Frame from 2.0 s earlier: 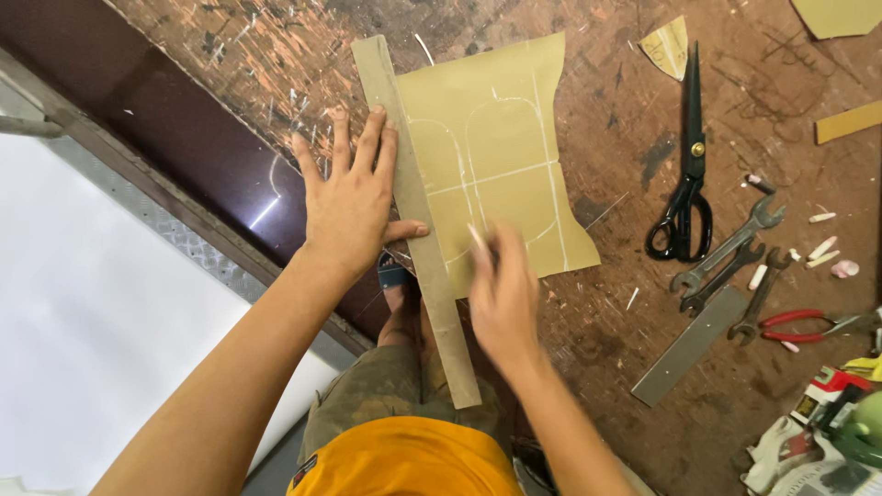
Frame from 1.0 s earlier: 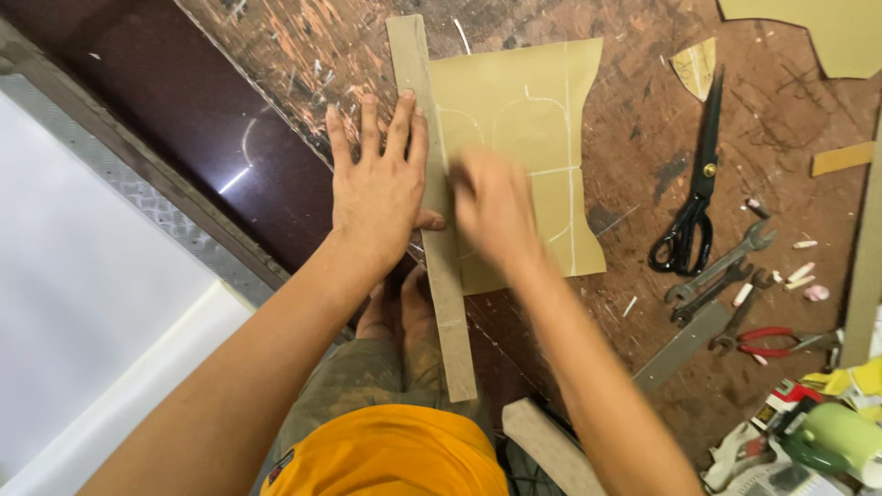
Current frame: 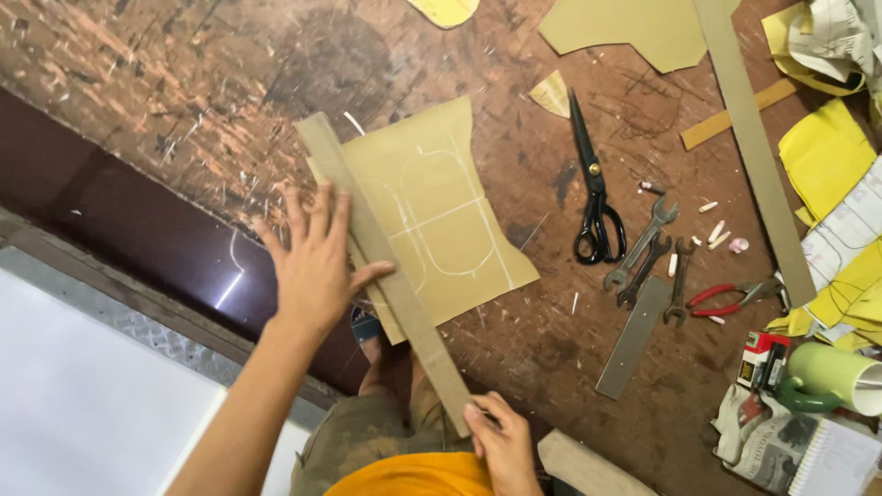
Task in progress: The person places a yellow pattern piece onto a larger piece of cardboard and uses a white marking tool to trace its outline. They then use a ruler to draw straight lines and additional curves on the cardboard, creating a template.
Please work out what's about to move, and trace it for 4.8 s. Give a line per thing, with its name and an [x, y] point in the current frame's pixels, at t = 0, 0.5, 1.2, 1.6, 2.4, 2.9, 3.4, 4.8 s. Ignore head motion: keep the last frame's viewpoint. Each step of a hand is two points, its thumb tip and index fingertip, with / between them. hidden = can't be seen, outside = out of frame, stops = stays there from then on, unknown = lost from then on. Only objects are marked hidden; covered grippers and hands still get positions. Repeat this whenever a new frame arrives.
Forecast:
gray-brown ruler strip: [391, 278] [428, 266] [440, 250] [438, 249] [438, 248] [438, 253] [438, 250] [446, 250]
left hand: [399, 268]/[345, 188] [440, 222]/[399, 171] [439, 222]/[411, 178] [438, 222]/[409, 178] [438, 222]/[408, 178] [438, 221]/[408, 177] [460, 254]/[411, 177] [456, 269]/[410, 171]
right hand: [469, 410]/[463, 406] [504, 402]/[497, 403] [498, 407]/[518, 373] [498, 413]/[515, 382] [498, 415]/[516, 383] [498, 422]/[514, 390] [499, 421]/[515, 388] [414, 120]/[415, 118]

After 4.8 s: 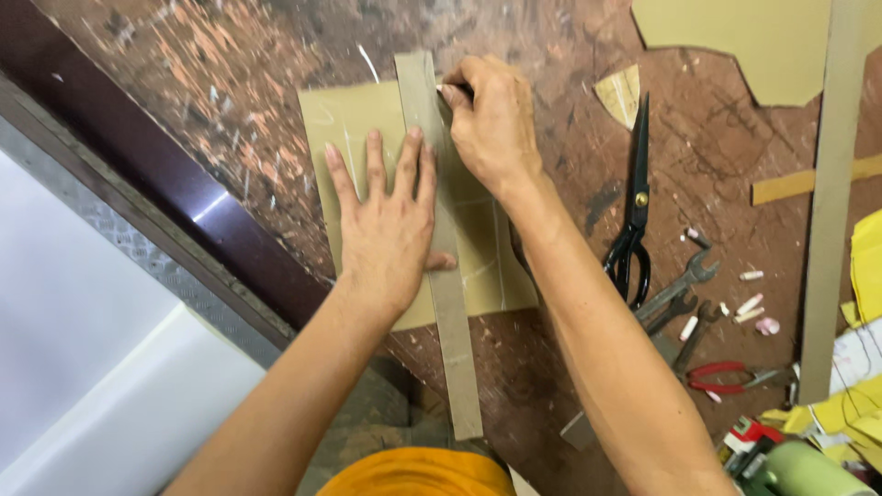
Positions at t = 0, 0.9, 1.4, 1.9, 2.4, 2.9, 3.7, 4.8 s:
olive sheet with chalk outlines: [416, 204] [416, 204] [416, 204] [420, 202] [416, 206] [385, 177] [400, 144] [398, 150]
gray-brown ruler strip: [441, 248] [436, 230] [666, 166] [712, 176] [727, 166] stops
small triangular yellow pattern piece: [620, 95] [620, 95] [620, 95] [620, 95] [620, 95] [620, 95] [620, 95] [398, 278]
large black tailor scissors: [635, 218] [635, 218] [635, 218] [635, 218] [635, 218] [648, 222] [675, 249] [675, 249]
left hand: [446, 272]/[423, 145] [345, 237]/[294, 179] [329, 307]/[329, 266] [413, 262]/[400, 215] [509, 287]/[496, 201] [418, 215]/[395, 137] [391, 239]/[365, 169] [375, 304]/[383, 299]
right hand: [443, 83]/[445, 81] [443, 375]/[473, 357] [663, 285]/[671, 273] [709, 264]/[713, 261] [652, 241]/[669, 236] [607, 231]/[643, 235] [639, 138]/[679, 118] [459, 274]/[462, 254]

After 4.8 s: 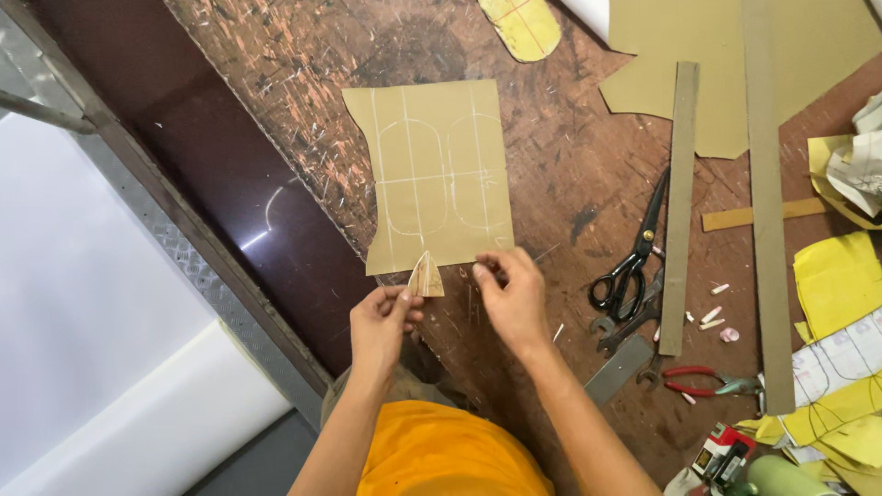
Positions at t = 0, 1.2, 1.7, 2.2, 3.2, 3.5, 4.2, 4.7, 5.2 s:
white marking chalk: hidden [452, 255] [453, 255] [453, 256] [454, 255] [457, 253] [427, 237] [459, 282] [446, 244]
small triangular yellow pattern piece: [426, 278] [428, 264] stops
left hand: [408, 292]/[413, 292] [421, 279]/[417, 249] [420, 279]/[418, 248] [421, 278]/[418, 248] [420, 279]/[418, 248] [418, 274]/[420, 247] [403, 278]/[420, 240] [406, 278]/[420, 241] [415, 281]/[419, 246]
right hand: [475, 267]/[478, 253] [435, 283]/[441, 258] [435, 283]/[441, 258] [435, 282]/[441, 258] [436, 283]/[441, 258] [449, 272]/[448, 254] [437, 237]/[430, 231] [469, 277]/[462, 271] [455, 258]/[444, 244]

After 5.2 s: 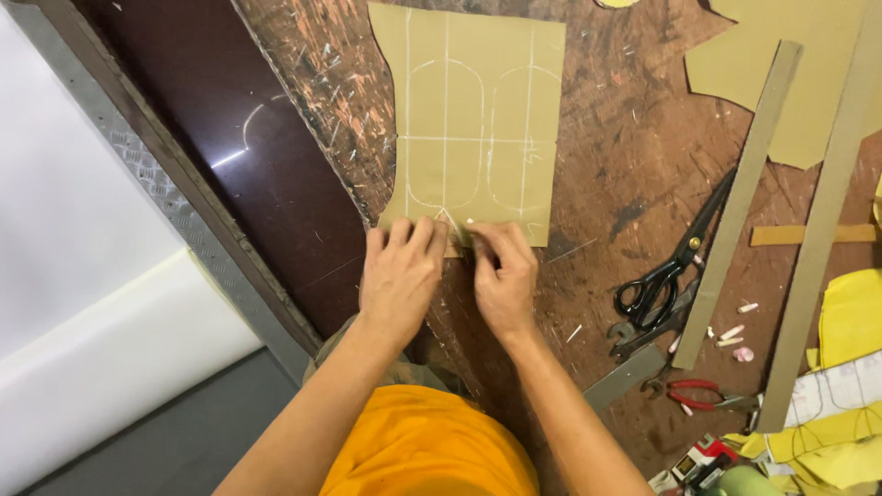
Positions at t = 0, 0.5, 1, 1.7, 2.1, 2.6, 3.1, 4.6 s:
white marking chalk: [470, 223] [460, 207] [457, 196] [424, 235] [422, 242] [436, 213] [431, 220] hidden
small triangular yellow pattern piece: [446, 234] [441, 233] [444, 226] hidden hidden [442, 231] [439, 235] [506, 235]
left hand: [428, 261]/[438, 220] [466, 286]/[450, 246] [480, 278]/[457, 245] [488, 296]/[464, 256] [491, 297]/[465, 260] [487, 290]/[464, 249] [485, 289]/[462, 248] [508, 258]/[489, 219]
right hand: [477, 240]/[468, 223] [467, 228]/[450, 212] [468, 199]/[457, 180] [441, 228]/[421, 221] [434, 239]/[423, 231] [441, 212]/[438, 202] [440, 213]/[438, 205] [547, 268]/[547, 253]

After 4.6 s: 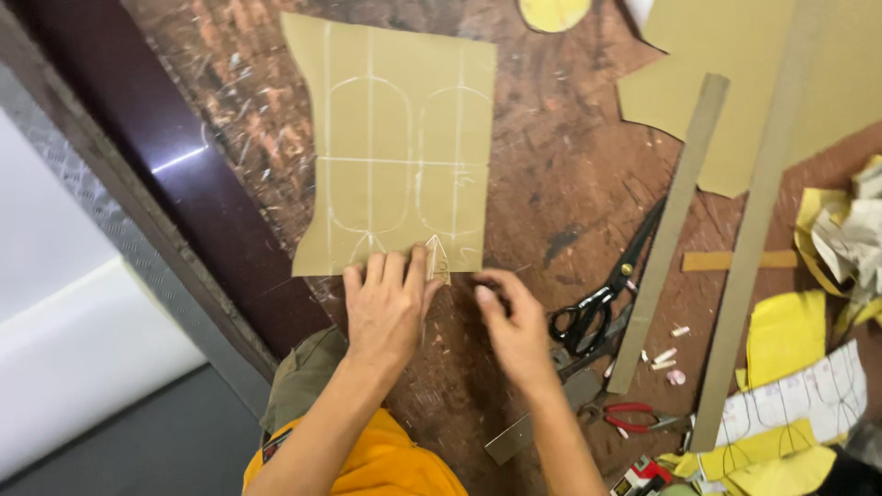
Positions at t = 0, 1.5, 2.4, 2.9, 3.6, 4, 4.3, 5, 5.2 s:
white marking chalk: hidden hidden [506, 288] [459, 242] [457, 238] [472, 280] [474, 271] [476, 254] [477, 249]
small triangular yellow pattern piece: [437, 259] [450, 266] [453, 268] [454, 267] [456, 267] [456, 269] [456, 269] [451, 258] [452, 257]
left hand: [439, 283]/[419, 243] [434, 288]/[447, 253] [418, 289]/[447, 251] [417, 291]/[451, 248] [416, 288]/[450, 246] [420, 287]/[451, 247] [422, 289]/[450, 248] [450, 329]/[451, 279] [461, 327]/[454, 282]
right hand: [480, 293]/[482, 276] [458, 293]/[463, 266] [495, 296]/[492, 279] [471, 244]/[468, 234] [466, 240]/[463, 228] [479, 284]/[478, 277] [504, 288]/[494, 272] [471, 280]/[464, 257] [482, 256]/[478, 235]

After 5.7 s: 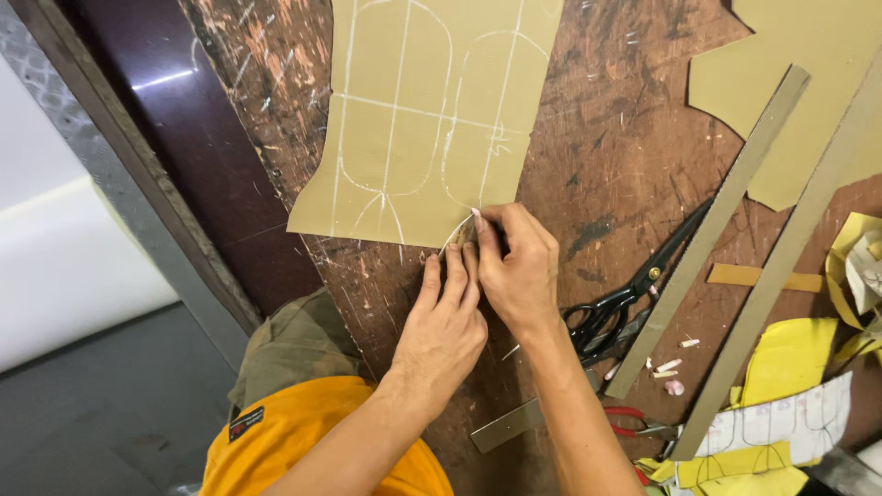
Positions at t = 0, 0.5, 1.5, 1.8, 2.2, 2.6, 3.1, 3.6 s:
white marking chalk: [477, 214] [476, 214] [454, 235] [447, 242] [487, 186] [452, 233] [460, 221] [555, 201]
left hand: [467, 324]/[456, 291] [470, 322]/[459, 283] [476, 329]/[466, 296] [478, 331]/[474, 287] [479, 314]/[470, 258] [478, 318]/[466, 275] [475, 327]/[465, 291] [468, 324]/[473, 266]
right hand: [481, 218]/[485, 212] [488, 214]/[491, 212] [464, 235]/[466, 228] [456, 242]/[461, 233] [491, 186]/[490, 182] [466, 230]/[462, 219] [467, 228]/[467, 218] [566, 211]/[567, 207]

